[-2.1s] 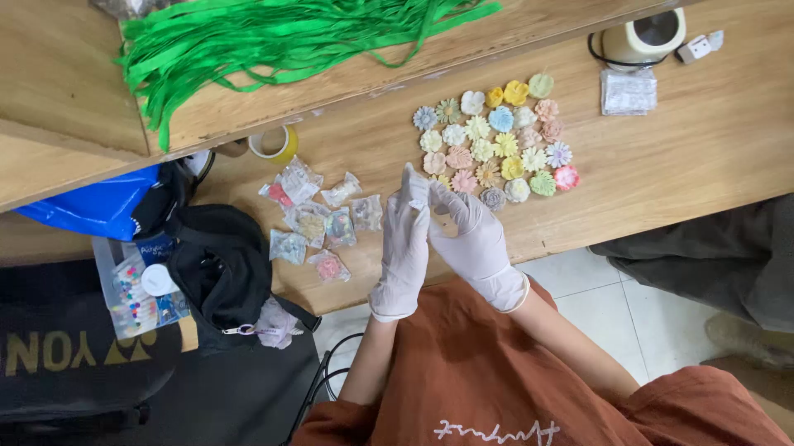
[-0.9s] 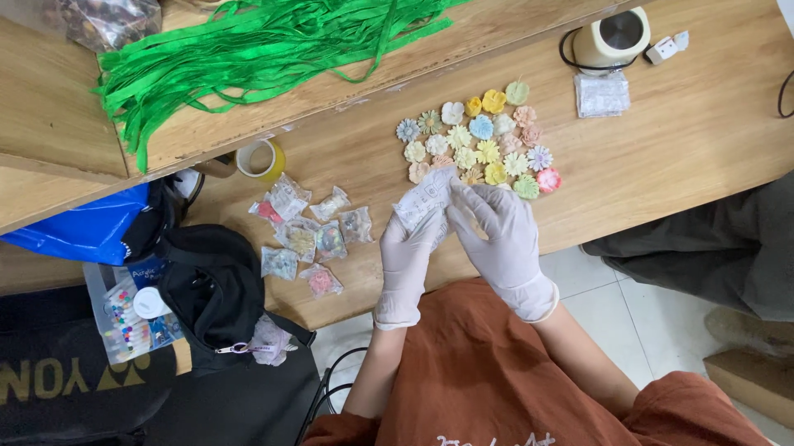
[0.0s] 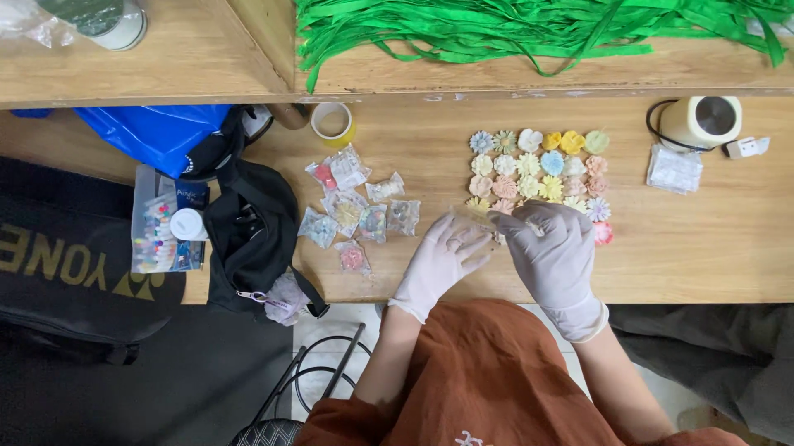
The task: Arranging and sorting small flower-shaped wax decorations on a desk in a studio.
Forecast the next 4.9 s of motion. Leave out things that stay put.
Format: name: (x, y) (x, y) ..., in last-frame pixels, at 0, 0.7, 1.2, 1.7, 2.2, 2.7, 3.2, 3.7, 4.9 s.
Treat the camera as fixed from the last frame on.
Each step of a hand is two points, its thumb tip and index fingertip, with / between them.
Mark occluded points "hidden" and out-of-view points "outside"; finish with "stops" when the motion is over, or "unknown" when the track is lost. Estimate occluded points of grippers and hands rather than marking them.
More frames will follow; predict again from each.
printed plastic wrapper: (471, 223) (461, 199) (474, 219) (450, 263) (360, 255) (379, 269) (381, 268) (378, 266) (386, 259)
yellow wax daisy: (469, 223) (452, 182) (486, 205) (486, 264) (477, 251) (482, 245) (474, 233) stops
left hand: (444, 219)/(463, 218) (449, 208)/(450, 186) (451, 204)/(465, 170) (420, 253)/(430, 248) (324, 251)/(338, 238) (344, 263)/(357, 249) (345, 262)/(358, 249) (342, 258)/(355, 244) (354, 249)/(370, 238)
right hand: (508, 226)/(499, 214) (518, 225)/(507, 219) (490, 228)/(477, 205) (465, 283)/(442, 255) (471, 260)/(462, 257) (470, 260)/(465, 256) (472, 257)/(469, 249) (490, 256)/(508, 237) (508, 250)/(529, 228)

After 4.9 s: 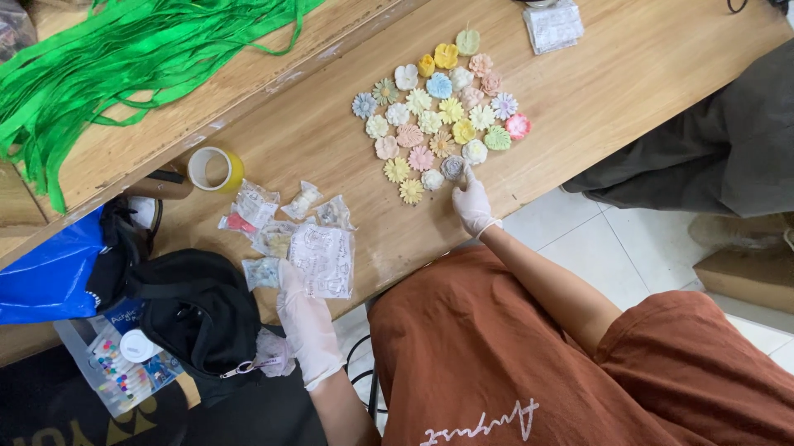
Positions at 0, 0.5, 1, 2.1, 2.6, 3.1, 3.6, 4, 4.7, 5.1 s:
printed plastic wrapper: (323, 260) (325, 263) (350, 249) (434, 248) (455, 258) (452, 233) (468, 184) (481, 124) (535, 131) (549, 128)
left hand: (281, 267)/(298, 247) (284, 269)/(300, 248) (311, 246)/(314, 231) (405, 242)/(412, 239) (428, 261)/(434, 253) (423, 235)/(425, 233) (435, 181)/(439, 189) (399, 180)/(403, 173) (512, 117)/(506, 124) (518, 108)/(509, 112)
right hand: (457, 188)/(467, 158) (448, 192)/(460, 158) (445, 188)/(452, 171) (458, 207)/(440, 171) (448, 208)/(423, 178) (452, 187)/(433, 169) (458, 149)/(463, 160) (491, 88)/(502, 115) (532, 89)/(531, 105) (544, 82)/(549, 99)

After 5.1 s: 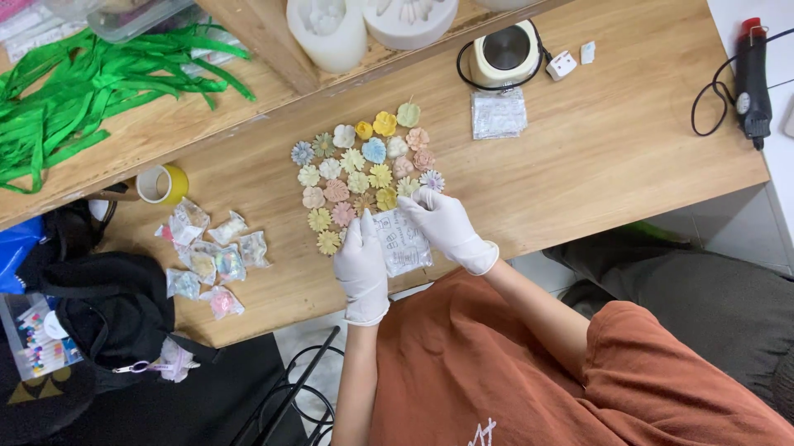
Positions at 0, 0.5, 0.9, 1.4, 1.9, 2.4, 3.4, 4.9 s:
printed plastic wrapper: (401, 240) (493, 137) (497, 118) hidden hidden hidden hidden hidden
stack of printed plastic wrappers: (499, 113) (499, 113) (499, 113) (496, 137) (359, 238) (281, 293) (255, 309) (215, 313)
left hand: (367, 220)/(368, 217) (361, 235)/(354, 222) (357, 267)/(349, 257) (363, 264)/(360, 251) (329, 229)/(331, 189) (266, 276)/(275, 261) (239, 298)/(246, 283) (200, 284)/(217, 294)
right hand: (404, 197)/(410, 212) (508, 125)/(502, 121) (500, 113)/(530, 97) (501, 130)/(516, 135) (375, 225)/(376, 217) (286, 273)/(294, 237) (276, 286)/(277, 263) (229, 277)/(230, 297)

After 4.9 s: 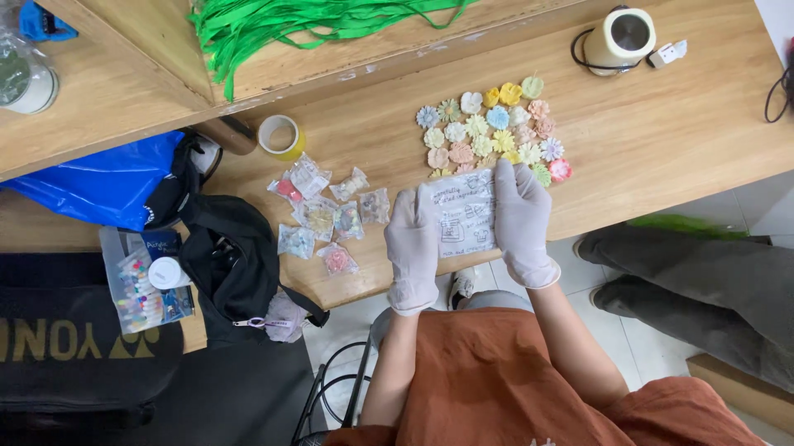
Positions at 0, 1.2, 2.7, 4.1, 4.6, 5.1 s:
stack of printed plastic wrappers: (460, 213) (563, 126) (574, 212) (548, 193) (570, 55) outside
left hand: (420, 191)/(429, 207) (522, 115)/(517, 119) outside outside outside outside
right hand: (503, 164)/(494, 189) (581, 178)/(577, 149) (591, 216)/(588, 203) (565, 193)/(559, 181) (631, 59)/(634, 47) outside

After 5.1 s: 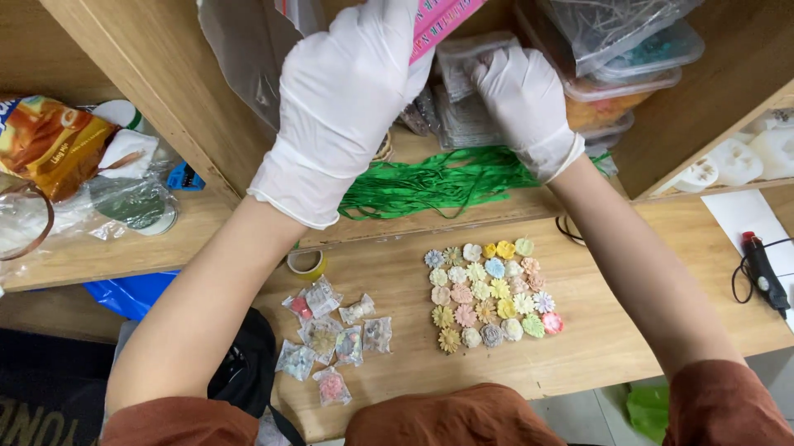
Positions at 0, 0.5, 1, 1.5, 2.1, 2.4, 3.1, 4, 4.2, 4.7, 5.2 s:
stack of printed plastic wrappers: (471, 64) (463, 97) (475, 94) hidden hidden hidden hidden hidden hidden hidden hidden
pair of flat pink boxes: (440, 22) (451, 16) (469, 46) (476, 78) (483, 72) (481, 67) (487, 81) (488, 136) hidden hidden hidden
printed plastic wrapper: (321, 337) (321, 337) (321, 337) (321, 337) (321, 337) (321, 337) (321, 337) (321, 337) (321, 337) (321, 337) (330, 320)
left hand: (416, 46)/outside (425, 47)/outside (459, 78)/(447, 42) (446, 103)/(463, 70) (461, 104)/(475, 65) (464, 122)/(474, 71) (495, 133)/(480, 91) (456, 225)/(445, 177) (336, 338)/(337, 320) (344, 330)/(328, 311) (343, 329)/(314, 303)
right hand: (484, 73)/(487, 67) (477, 108)/(475, 107) (457, 144)/(458, 127) (455, 148)/(467, 136) (462, 147)/(470, 115) (465, 140)/(476, 127) (524, 121)/(544, 129) (593, 278)/(594, 249) (559, 310)/(528, 281) (537, 296)/(498, 264) (545, 323)/(517, 314)

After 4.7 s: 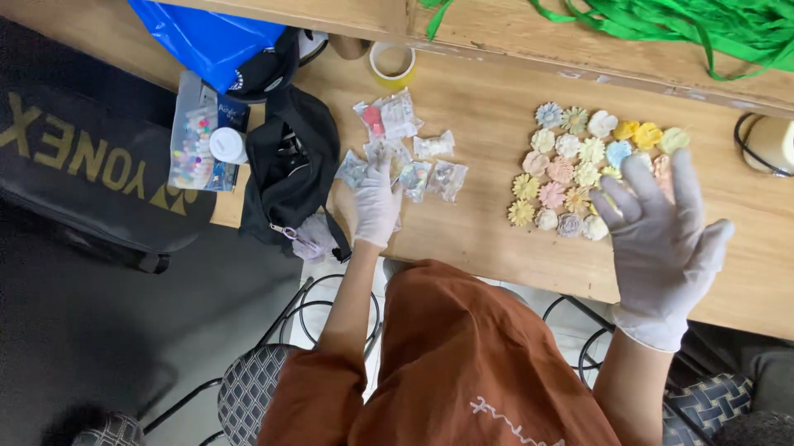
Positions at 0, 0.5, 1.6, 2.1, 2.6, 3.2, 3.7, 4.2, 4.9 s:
printed plastic wrapper: (390, 156) (387, 159) (394, 200) (519, 213) (605, 256) (665, 274) (666, 285) (728, 275) (605, 211)
cream wax daisy: hidden hidden (397, 204) (511, 215) (583, 250) (627, 262) (630, 273) (676, 260) (568, 196)
left hand: (402, 179)/(390, 152) (399, 176)/(373, 138) (391, 202)/(412, 199) (491, 226)/(499, 213) (545, 244)/(551, 232) (577, 260)/(583, 237) (560, 264)/(561, 248) (593, 226)/(614, 228) (535, 210)/(534, 190)
right hand: (734, 225)/(675, 157) (684, 251)/(643, 226) (418, 201)/(416, 162) (516, 216)/(533, 190) (601, 246)/(611, 227) (630, 265)/(649, 244) (668, 258)/(672, 254) (637, 290)/(646, 285) (593, 244)/(579, 234)

